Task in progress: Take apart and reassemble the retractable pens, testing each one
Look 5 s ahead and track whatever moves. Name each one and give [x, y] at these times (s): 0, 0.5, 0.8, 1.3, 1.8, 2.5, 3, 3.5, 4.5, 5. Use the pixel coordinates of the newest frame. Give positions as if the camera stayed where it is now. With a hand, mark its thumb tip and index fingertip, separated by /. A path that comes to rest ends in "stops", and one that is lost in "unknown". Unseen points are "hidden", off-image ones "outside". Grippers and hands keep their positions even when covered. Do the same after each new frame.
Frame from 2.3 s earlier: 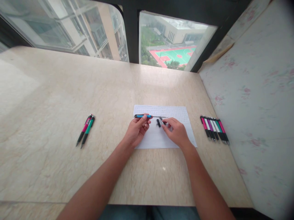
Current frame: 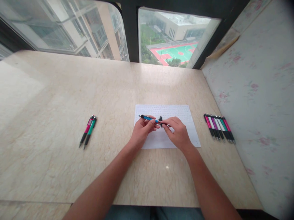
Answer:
blue pen barrel: [149, 119] [142, 115] [144, 116] [152, 120] [148, 118] [146, 117] [155, 116] [173, 119] [172, 122] [172, 122]
thin ink refill: [165, 124] [168, 119] [167, 120] stops
left hand: [156, 121]/[155, 119] [148, 115]/[147, 115] [148, 115]/[147, 115] [158, 123]/[156, 122] [155, 119]/[153, 120] [151, 118]/[151, 119] [159, 123]/[157, 126] [162, 127]/[163, 129] [167, 138]/[169, 144] [169, 147]/[165, 153]
right hand: [165, 125]/[161, 125] [172, 124]/[168, 122] [169, 125]/[167, 122] [162, 123]/[158, 126] [170, 120]/[170, 118] [170, 123]/[168, 122] [169, 121]/[166, 119] [173, 119]/[173, 119] [169, 126]/[172, 138] [166, 139]/[170, 148]

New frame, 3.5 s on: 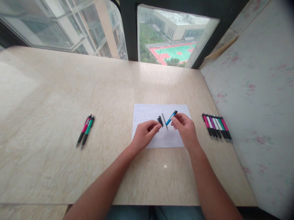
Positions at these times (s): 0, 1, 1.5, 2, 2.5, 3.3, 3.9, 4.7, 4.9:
blue pen barrel: [171, 118] [171, 121] [171, 121] [171, 121] [171, 122] [150, 117] [147, 115] [156, 120] [156, 121]
left hand: [161, 126]/[161, 128] [166, 137]/[168, 143] [168, 146]/[164, 152] [172, 149]/[169, 155] [172, 144]/[169, 151] [153, 119]/[152, 117] [149, 116]/[147, 117] [157, 122]/[157, 121] [158, 122]/[158, 121]
right hand: [172, 118]/[172, 118] [168, 125]/[171, 138] [164, 138]/[169, 147] [170, 139]/[178, 148] [174, 128]/[176, 127] [171, 123]/[167, 120] [170, 124]/[167, 124] [165, 128]/[163, 127] [166, 127]/[164, 127]

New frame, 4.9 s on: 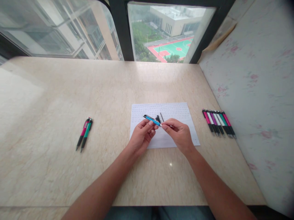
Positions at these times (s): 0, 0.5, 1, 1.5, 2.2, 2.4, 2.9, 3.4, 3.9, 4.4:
blue pen barrel: [152, 120] [144, 115] [142, 114] [141, 114] [143, 115] [146, 117] [147, 118] [145, 117] [143, 117] [143, 116]
thin ink refill: [162, 118] [162, 118] [165, 120] [160, 119] [158, 122] [158, 123] [161, 123] [160, 121] [158, 121] [157, 120]
left hand: [154, 122]/[154, 121] [145, 117]/[146, 118] [142, 116]/[143, 117] [141, 115]/[141, 117] [145, 117]/[144, 118] [149, 119]/[148, 119] [151, 120]/[150, 119] [148, 119]/[147, 118] [147, 118]/[146, 119] [146, 117]/[145, 118]
right hand: [163, 126]/[161, 126] [170, 124]/[169, 125] [171, 126]/[171, 128] [172, 125]/[170, 124] [171, 126]/[168, 127] [168, 127]/[165, 127] [167, 125]/[167, 124] [165, 125]/[161, 118] [164, 125]/[160, 120] [167, 123]/[166, 123]

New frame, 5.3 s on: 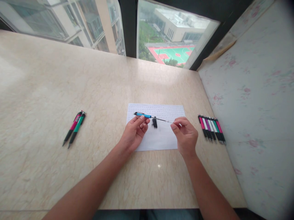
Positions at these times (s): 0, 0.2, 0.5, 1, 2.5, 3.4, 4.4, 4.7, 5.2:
blue pen barrel: [143, 115] [143, 116] [144, 116] [145, 117] [139, 113] [147, 118] [149, 120] stops
black front barrel tube: [156, 122] [156, 122] [156, 122] [156, 122] [171, 121] [162, 124] stops
thin ink refill: [160, 120] [160, 119] [161, 119] [160, 122] [154, 117] hidden hidden hidden hidden
small metal spring: [170, 122] [169, 122] [170, 122] [166, 123] [161, 120] hidden hidden hidden hidden
left hand: [145, 117]/[144, 118] [146, 118]/[145, 118] [147, 118]/[145, 118] [148, 119]/[147, 119] [143, 115]/[140, 117] [150, 121]/[150, 121] [152, 122]/[151, 121] stops
right hand: [172, 125]/[174, 125] [171, 125]/[172, 125] [173, 123]/[173, 124] [161, 129]/[162, 119] [179, 123]/[178, 123] [167, 128]/[166, 126] [166, 129]/[166, 128] [167, 128]/[167, 134] [167, 127]/[167, 135]

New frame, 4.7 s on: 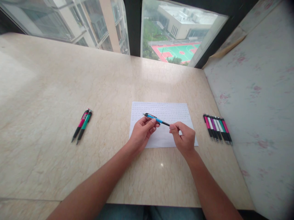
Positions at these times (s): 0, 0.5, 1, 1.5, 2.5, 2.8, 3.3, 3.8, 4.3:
blue pen barrel: [153, 118] [154, 118] [154, 118] [155, 119] [145, 112] [144, 112] [142, 111] [143, 111] [145, 111]
black front barrel tube: [167, 124] [167, 124] [168, 124] [168, 125] [159, 118] [158, 118] [155, 116] [156, 116] [159, 118]
black rubber grip sleeve: [158, 122] [158, 122] [158, 122] [158, 122] [158, 122] [158, 122] [168, 119] stops
left hand: [157, 120]/[155, 120] [157, 120]/[155, 120] [158, 121]/[156, 121] [158, 121]/[157, 120] [148, 114]/[146, 115] [147, 114]/[145, 114] [145, 113]/[142, 114] [147, 113]/[144, 114] [148, 114]/[147, 115]
right hand: [172, 126]/[171, 133] [172, 126]/[171, 133] [172, 126]/[170, 133] [173, 125]/[171, 133] [171, 124]/[165, 124] [159, 126]/[161, 122] [172, 123]/[171, 121] [174, 125]/[173, 123] [174, 125]/[173, 122]

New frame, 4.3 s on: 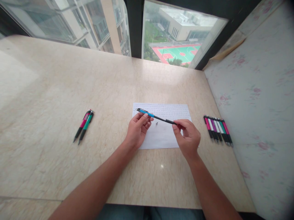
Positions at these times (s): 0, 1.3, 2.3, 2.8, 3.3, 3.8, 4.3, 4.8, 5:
blue pen barrel: [146, 112] [145, 113] [148, 115] [150, 116] [150, 116] [150, 116] [150, 116] [162, 118] [186, 114]
black rubber grip sleeve: [170, 122] [159, 118] [162, 120] [164, 123] [164, 123] [164, 123] [163, 122] [170, 123] [173, 123]
silver pen tip cone: [157, 123] [164, 122] [170, 123] [171, 126] [170, 126] [170, 126] [169, 125] [167, 127] [167, 128]
left hand: [149, 115]/[148, 115] [148, 114]/[148, 115] [152, 117]/[151, 116] [154, 118]/[153, 117] [154, 118]/[153, 118] [154, 118]/[153, 118] [153, 117]/[152, 118] [164, 126]/[160, 125] [160, 121]/[159, 124]
right hand: [175, 126]/[174, 123] [167, 123]/[164, 122] [171, 126]/[170, 124] [175, 124]/[169, 129] [173, 125]/[169, 130] [172, 126]/[170, 127] [170, 126]/[169, 128] [163, 130]/[163, 123] [175, 123]/[177, 114]

